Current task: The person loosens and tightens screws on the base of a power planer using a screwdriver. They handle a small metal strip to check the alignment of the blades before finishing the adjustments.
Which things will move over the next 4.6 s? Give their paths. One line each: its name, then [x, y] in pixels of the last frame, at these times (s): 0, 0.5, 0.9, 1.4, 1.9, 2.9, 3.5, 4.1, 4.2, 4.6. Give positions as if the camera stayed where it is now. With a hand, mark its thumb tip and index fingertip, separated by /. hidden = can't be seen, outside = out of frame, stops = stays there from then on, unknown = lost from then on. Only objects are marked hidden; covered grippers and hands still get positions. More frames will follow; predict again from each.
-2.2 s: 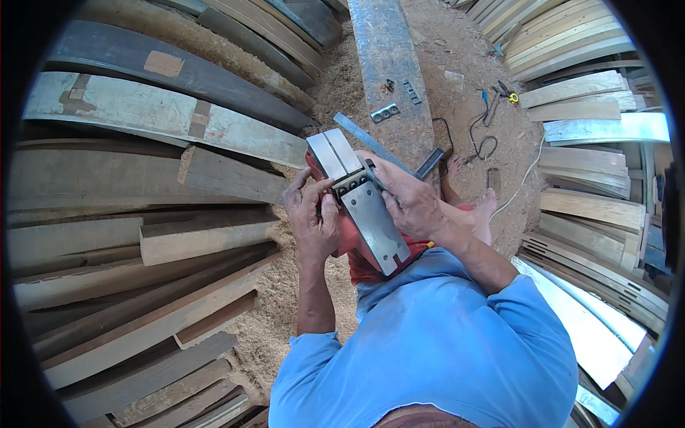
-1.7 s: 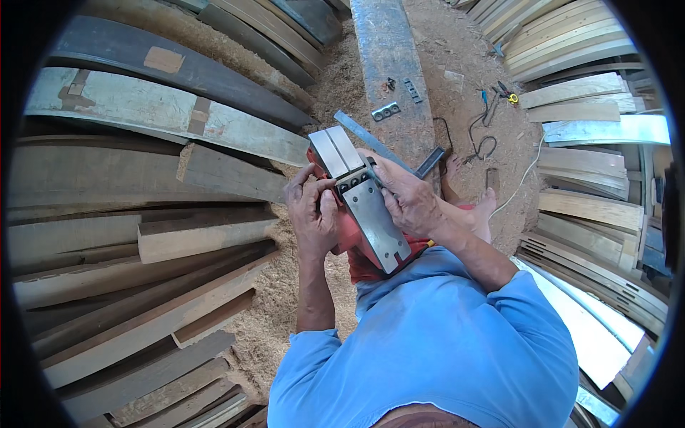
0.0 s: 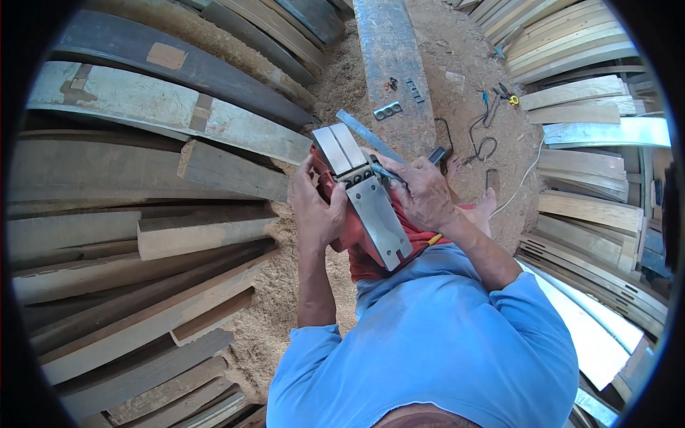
metal T-handle socket wrench: [390, 175] [374, 174] [379, 174] [416, 135] stops
steel try square with black handle: [379, 144] [379, 144] [379, 144] [379, 144] [388, 146] [423, 241] [402, 233] [403, 232] [403, 235] [388, 256]
left hand: [335, 184]/[316, 157] [340, 179]/[313, 150] [341, 181]/[313, 151] [322, 192]/[323, 164] [337, 196]/[347, 181] [325, 191]/[330, 178] [327, 193]/[332, 179] [331, 192]/[336, 179] [328, 191]/[331, 177] [323, 190]/[331, 174]
right hand: [397, 185]/[386, 163] [392, 182]/[381, 172] [382, 180]/[378, 174] [416, 146]/[414, 139] [431, 159]/[439, 145] [449, 222]/[445, 216] [442, 224]/[438, 217] [442, 223]/[438, 217] [442, 224]/[438, 218] [437, 238]/[431, 232]

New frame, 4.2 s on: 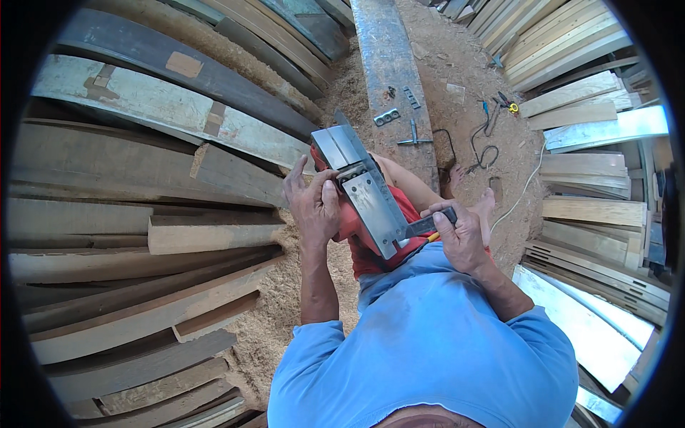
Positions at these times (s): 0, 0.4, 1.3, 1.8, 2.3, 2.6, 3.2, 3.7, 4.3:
metal T-handle socket wrench: [414, 140] [414, 140] [414, 140] [414, 140] [414, 140] [414, 140] [411, 135] [380, 157] [346, 168]
steel try square with black handle: [383, 193] [367, 202] [348, 212] [355, 199] [388, 148] [386, 148] [377, 144] stops
left hand: [330, 185]/[333, 173] [325, 183]/[333, 171] [333, 183]/[339, 177] [324, 180]/[332, 172] [336, 178]/[314, 160] [334, 178]/[315, 161] [320, 177]/[315, 163] [336, 178]/[316, 161] [326, 183]/[321, 164]
right hand: [436, 214]/[433, 209] [430, 224]/[425, 219] [422, 236]/[417, 230] [431, 215]/[425, 210] [433, 159]/[437, 155] [435, 163]/[443, 155] [417, 146]/[418, 140] [396, 164]/[397, 166] [364, 172]/[362, 170]

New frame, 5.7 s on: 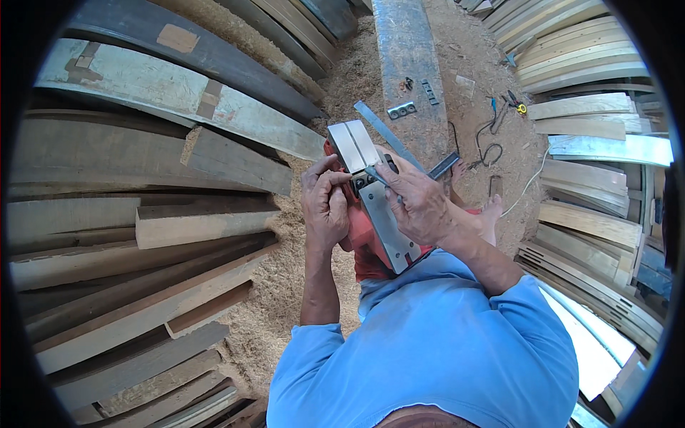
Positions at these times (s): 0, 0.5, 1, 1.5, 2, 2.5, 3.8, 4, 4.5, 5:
red power planer with silver base: [370, 197] [370, 197] [370, 198] [369, 198] [369, 198] [369, 198] [372, 199] [374, 203] [373, 200] [382, 189]
metal T-handle socket wrench: [378, 177] [374, 177] [372, 173] [371, 173] [369, 173] [370, 172] [367, 182] [367, 182] [373, 183] [435, 129]
right hand: [393, 195]/[378, 165] [392, 196]/[376, 169] [388, 191]/[376, 163] [388, 192]/[374, 162] [388, 191]/[372, 163] [389, 190]/[375, 162] [389, 191]/[370, 173] [382, 196]/[367, 180] [380, 191]/[366, 179] [433, 139]/[428, 132]

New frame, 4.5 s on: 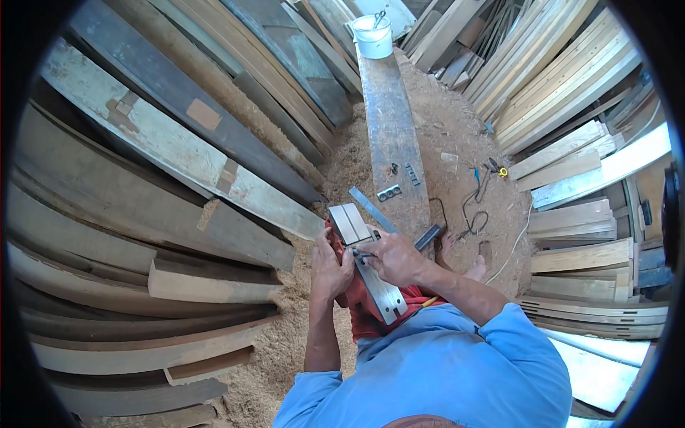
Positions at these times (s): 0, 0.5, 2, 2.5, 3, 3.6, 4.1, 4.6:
metal T-handle socket wrench: [363, 254] [418, 207] [411, 219] stops
steel try square with black handle: [383, 221] [383, 221] [364, 270] stops
left hand: [347, 251]/[326, 229] [345, 248]/[330, 225] [333, 261]/[341, 245] [333, 260]/[341, 247] [336, 264]/[346, 254] [331, 263]/[339, 247] [329, 262]/[339, 248] [333, 266]/[345, 254]
right hand: [369, 260]/[358, 251] [417, 216]/[413, 209] [419, 295]/[415, 292] [418, 300]/[414, 297] [417, 301]/[413, 297] stops

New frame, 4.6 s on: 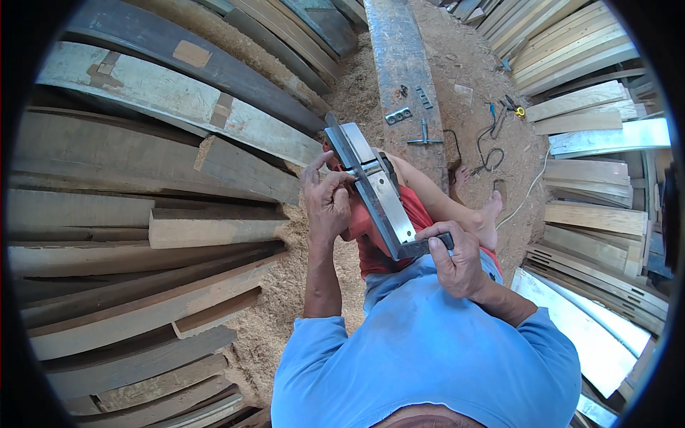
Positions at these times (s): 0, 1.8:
steel try square with black handle: [370, 200] [396, 195]
right hand: [433, 238]/[428, 233] [450, 220]/[444, 219]

